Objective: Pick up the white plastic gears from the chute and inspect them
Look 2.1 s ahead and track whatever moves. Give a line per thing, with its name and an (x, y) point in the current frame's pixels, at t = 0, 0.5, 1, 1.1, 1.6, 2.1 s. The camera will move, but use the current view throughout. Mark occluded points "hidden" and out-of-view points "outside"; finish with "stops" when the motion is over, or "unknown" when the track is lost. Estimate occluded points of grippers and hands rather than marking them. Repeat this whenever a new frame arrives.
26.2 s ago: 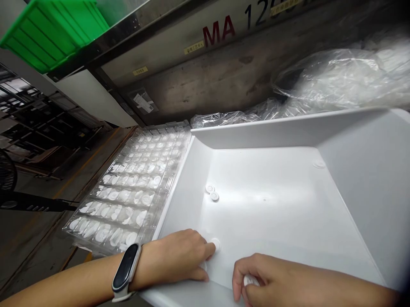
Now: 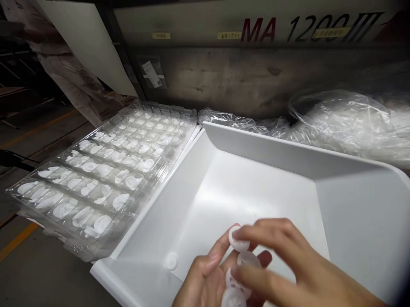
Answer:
bunch of white plastic gears: (240, 269) (237, 269) (248, 277) (249, 279) (249, 271) (244, 267)

